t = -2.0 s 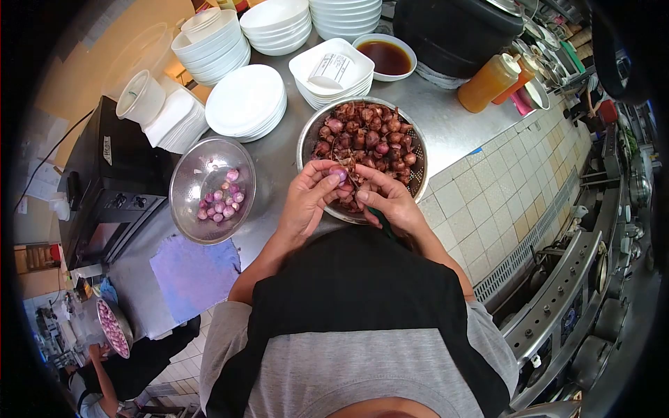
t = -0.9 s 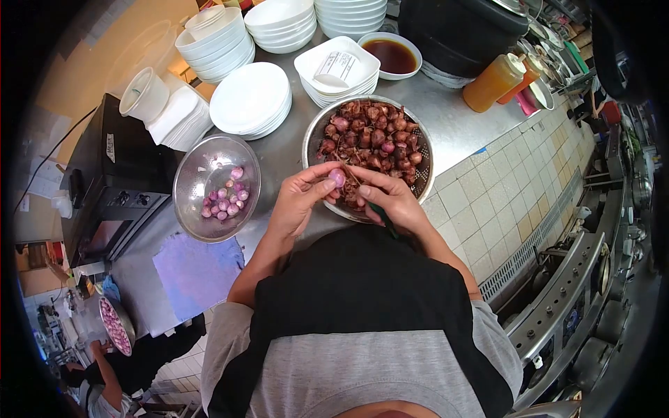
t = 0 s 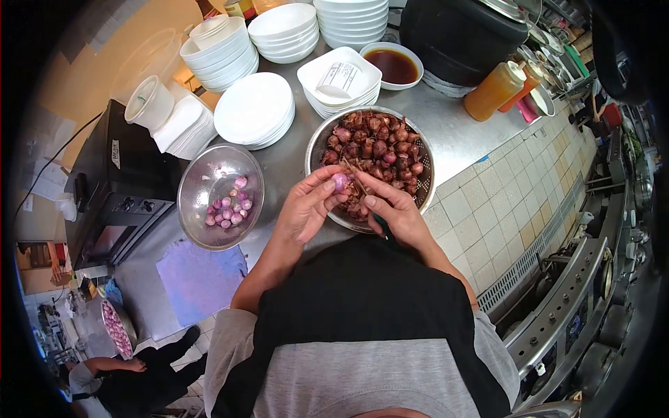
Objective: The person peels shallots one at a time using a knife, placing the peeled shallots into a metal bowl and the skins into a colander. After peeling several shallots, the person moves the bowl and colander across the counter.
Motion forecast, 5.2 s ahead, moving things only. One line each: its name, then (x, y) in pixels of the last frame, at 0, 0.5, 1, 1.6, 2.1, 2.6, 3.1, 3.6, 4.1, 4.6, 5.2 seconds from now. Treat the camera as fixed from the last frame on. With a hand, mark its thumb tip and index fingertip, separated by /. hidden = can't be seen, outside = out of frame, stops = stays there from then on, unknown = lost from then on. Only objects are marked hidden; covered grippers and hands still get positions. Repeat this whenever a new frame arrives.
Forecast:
green-handled paring knife: (370, 203) (369, 203) (369, 201) (372, 203) (359, 202) (362, 205) (371, 207) (382, 201) (382, 206) (404, 211) (369, 212)
left hand: (331, 183)/(340, 169) (337, 187)/(341, 168) (339, 192)/(342, 167) (331, 192)/(338, 169) (336, 196)/(338, 172) (335, 197)/(337, 175) (330, 192)/(339, 172) (324, 186)/(337, 172) (241, 180)/(234, 166) (334, 158)/(335, 157) (335, 189)/(342, 173)
right hand: (366, 202)/(358, 174) (365, 207)/(356, 179) (367, 200)/(356, 178) (369, 197)/(358, 175) (361, 209)/(352, 180) (361, 207)/(350, 181) (370, 198)/(353, 180) (379, 192)/(367, 172) (379, 202)/(367, 180) (400, 203)/(392, 181) (363, 215)/(356, 180)

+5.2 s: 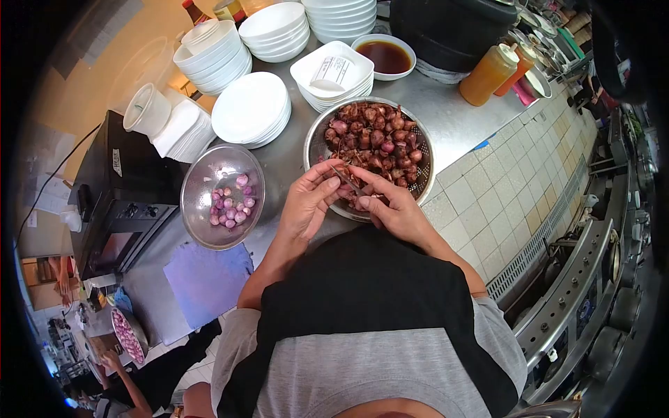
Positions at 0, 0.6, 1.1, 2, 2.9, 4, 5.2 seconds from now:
right hand: (363, 203)/(354, 169) (361, 198)/(354, 177) (367, 188)/(356, 178) (364, 197)/(353, 171) (369, 185)/(359, 161) (362, 198)/(351, 170) (372, 182)/(367, 158)

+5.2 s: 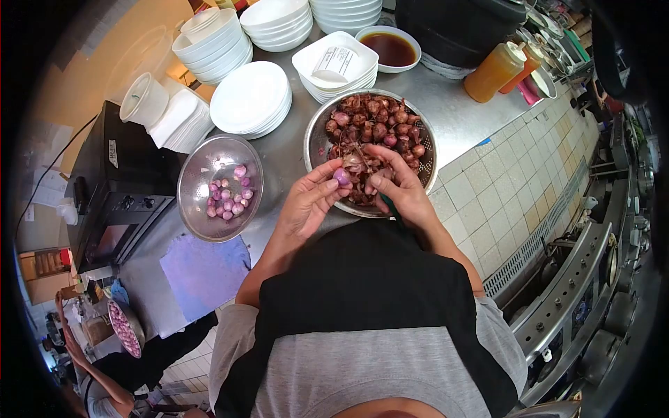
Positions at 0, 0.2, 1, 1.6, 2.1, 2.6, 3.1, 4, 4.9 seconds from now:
green-handled paring knife: (380, 190) (368, 194) (363, 193) (364, 194) (369, 195) (369, 194) (365, 193) (380, 189) (361, 195)
right hand: (374, 176)/(369, 152) (366, 191)/(355, 163) (360, 194)/(349, 169) (360, 192)/(350, 167) (364, 192)/(352, 170) (365, 192)/(353, 168) (363, 196)/(352, 173) (374, 178)/(363, 161) (360, 199)/(347, 174)

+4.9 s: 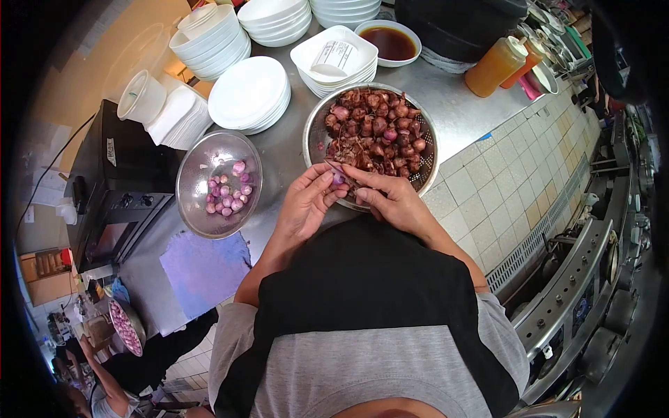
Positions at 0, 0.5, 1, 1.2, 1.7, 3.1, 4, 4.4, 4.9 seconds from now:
green-handled paring knife: (361, 190) (383, 183) (384, 190) (387, 188) (388, 181) (370, 188) (371, 186) (360, 187) (375, 178)
purple shallot: (338, 178) (306, 176) (223, 166) stops
purple shallot: hidden hidden hidden hidden (349, 148) (347, 176) (339, 169) (338, 173) (337, 174)
left hand: (326, 175)/(334, 167) (296, 180)/(303, 161) (328, 146)/(331, 144) (332, 145)/(331, 145) (354, 158)/(351, 139) (337, 179)/(344, 166) (329, 170)/(335, 157) stops
right hand: (360, 194)/(347, 168) (376, 177)/(365, 156) (385, 191)/(373, 172) (388, 191)/(375, 172) (389, 187)/(377, 163) (366, 180)/(359, 168) (367, 184)/(357, 157) (360, 189)/(351, 159) (372, 175)/(362, 150)

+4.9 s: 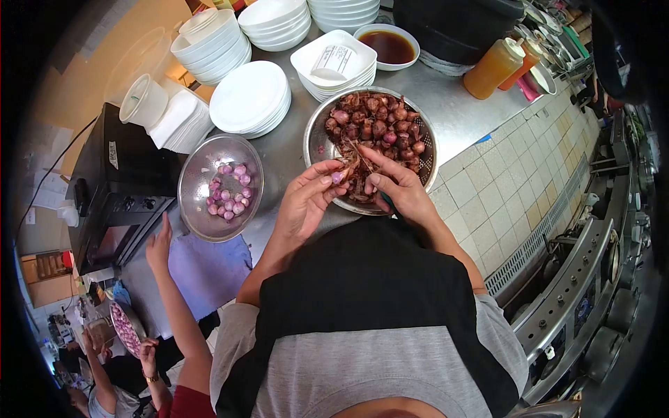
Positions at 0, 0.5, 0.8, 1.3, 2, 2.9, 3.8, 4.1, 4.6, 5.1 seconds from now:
green-handled paring knife: (375, 181) (365, 195) (368, 188) (364, 194) (362, 195) (368, 195) (364, 193) (371, 188) (373, 187) (370, 196)
left hand: (330, 178)/(337, 163) (336, 181)/(334, 169) (342, 187)/(342, 168) (338, 180)/(342, 162) (337, 182)/(342, 168) (337, 183)/(341, 165) (342, 183)/(338, 159) (337, 179)/(339, 157) (347, 178)/(345, 157) (350, 181)/(351, 164)
right hand: (372, 177)/(362, 153) (361, 192)/(353, 169) (366, 181)/(356, 170) (362, 196)/(351, 169) (362, 198)/(351, 170) (364, 195)/(351, 169) (360, 193)/(350, 169) (368, 185)/(354, 165) (367, 186)/(359, 160) (368, 193)/(362, 167)

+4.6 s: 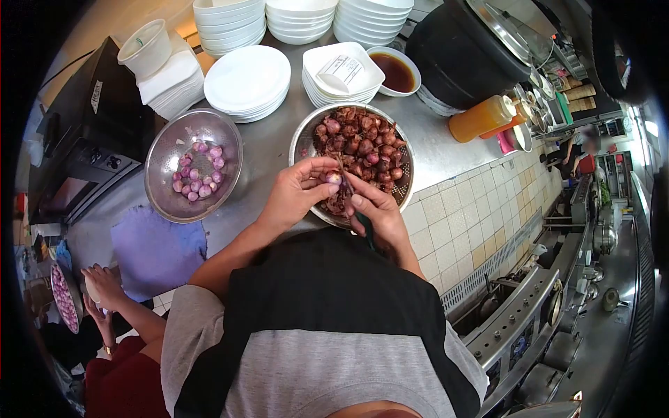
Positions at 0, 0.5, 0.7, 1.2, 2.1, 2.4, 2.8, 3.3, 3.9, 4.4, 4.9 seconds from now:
green-handled paring knife: (355, 202) (351, 209) (355, 208) (354, 214) (352, 214) (366, 215) (355, 209) (375, 221) (373, 223) (365, 217) (359, 208)
brown-skinned shallot: hidden hidden hidden hidden hidden hidden hidden hidden hidden (334, 146) (322, 153)
left hand: (335, 187)/(337, 167) (335, 191)/(339, 175) (342, 192)/(346, 176) (339, 190)/(349, 177) (331, 188)/(340, 176) (331, 185)/(344, 173) (224, 153)/(227, 136) (344, 160)/(353, 160) (325, 170)/(341, 164) (336, 158)/(342, 137) (310, 161)/(313, 142)
right hand: (351, 200)/(348, 172) (350, 206)/(350, 180) (353, 205)/(352, 184) (357, 210)/(352, 191) (350, 212)/(352, 188) (366, 204)/(367, 182) (354, 214)/(354, 192) (374, 221)/(374, 201) (375, 221)/(374, 204) (367, 214)/(368, 190) (358, 205)/(358, 179)

